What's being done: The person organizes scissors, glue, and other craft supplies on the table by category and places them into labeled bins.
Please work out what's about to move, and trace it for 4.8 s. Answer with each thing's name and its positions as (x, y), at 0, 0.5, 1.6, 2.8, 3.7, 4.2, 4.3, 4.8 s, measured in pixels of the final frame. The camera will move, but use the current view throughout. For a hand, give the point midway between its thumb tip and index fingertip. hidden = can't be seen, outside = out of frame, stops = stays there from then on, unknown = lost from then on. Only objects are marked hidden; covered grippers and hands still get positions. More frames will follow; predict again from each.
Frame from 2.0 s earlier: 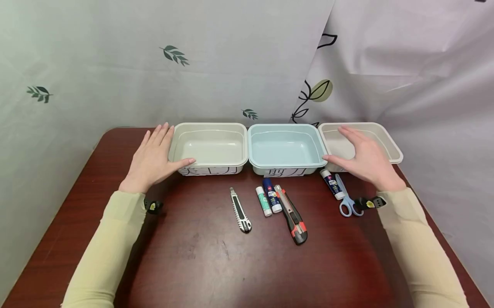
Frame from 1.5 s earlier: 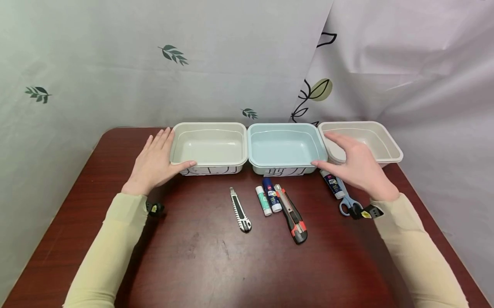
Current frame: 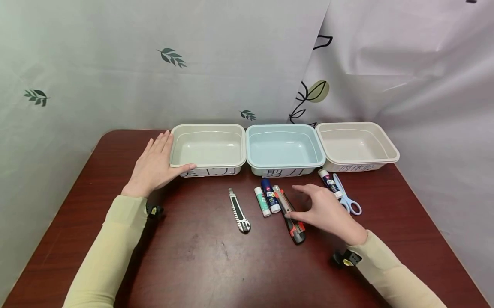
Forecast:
red and black utility knife: (289, 215) (289, 215) (289, 215) (289, 208) (276, 164) (255, 142) (250, 140) (226, 125)
right hand: (287, 203) (281, 211) (284, 211) (286, 206) (272, 160) (252, 141) (248, 138) (224, 126)

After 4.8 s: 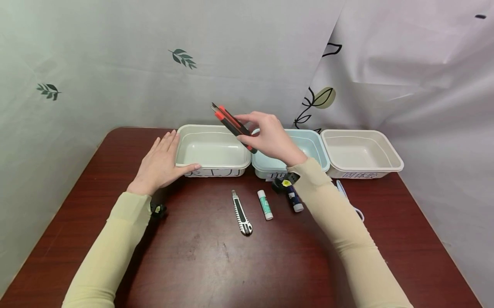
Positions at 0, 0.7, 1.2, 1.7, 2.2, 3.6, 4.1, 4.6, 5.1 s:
red and black utility knife: (235, 127) (220, 141) (216, 149) (218, 155) stops
right hand: (232, 128) (215, 140) (216, 150) (214, 145) (212, 132) (232, 142) (233, 161) (233, 185) (233, 205)

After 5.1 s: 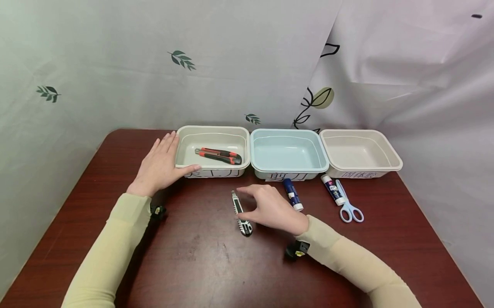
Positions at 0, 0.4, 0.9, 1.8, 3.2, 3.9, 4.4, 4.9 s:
silver and black utility knife: (241, 214) (241, 213) (238, 213) (236, 214) (240, 193) (238, 168) (231, 151) (226, 137)
right hand: (232, 205) (232, 216) (230, 221) (231, 220) (237, 199) (238, 174) (231, 156) (223, 142)

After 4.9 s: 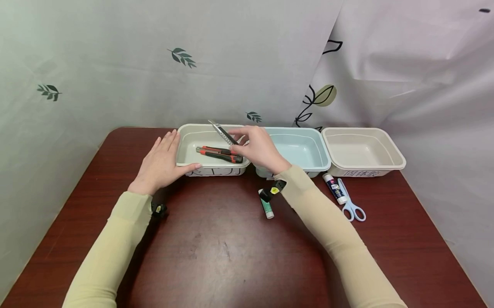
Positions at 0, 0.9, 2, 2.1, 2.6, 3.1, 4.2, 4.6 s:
silver and black utility knife: (227, 136) (221, 139) (218, 145) stops
right hand: (224, 141) (217, 140) (222, 129) (223, 128) (235, 126) (254, 129) (285, 152) (300, 156)

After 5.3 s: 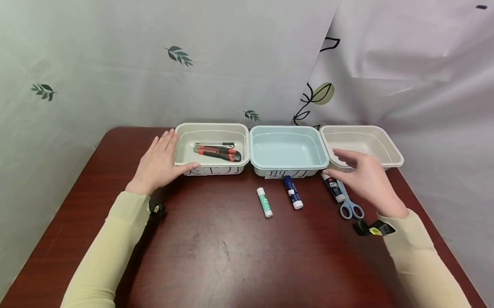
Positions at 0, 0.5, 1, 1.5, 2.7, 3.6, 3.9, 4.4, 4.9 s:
light blue scissors: (348, 201) (348, 201) (348, 201) (348, 201) (347, 199) (351, 200) (355, 199) (352, 198) (339, 189)
right hand: (326, 162) (345, 176) (349, 189) (348, 200) (345, 209) (351, 209) (355, 209) (353, 209) (340, 199)

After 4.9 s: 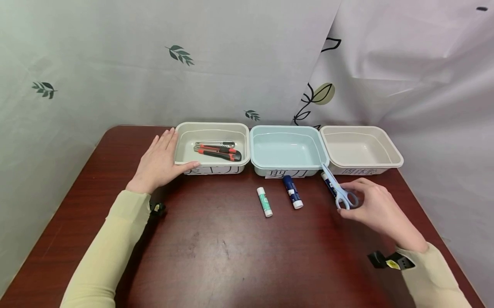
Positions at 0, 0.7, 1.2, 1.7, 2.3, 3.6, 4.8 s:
light blue scissors: (339, 189) (321, 157) (309, 131) (293, 137) (284, 153) (283, 157) (283, 157)
right hand: (340, 199) (322, 167) (310, 141) (295, 144) (288, 151) (297, 135) (277, 171)

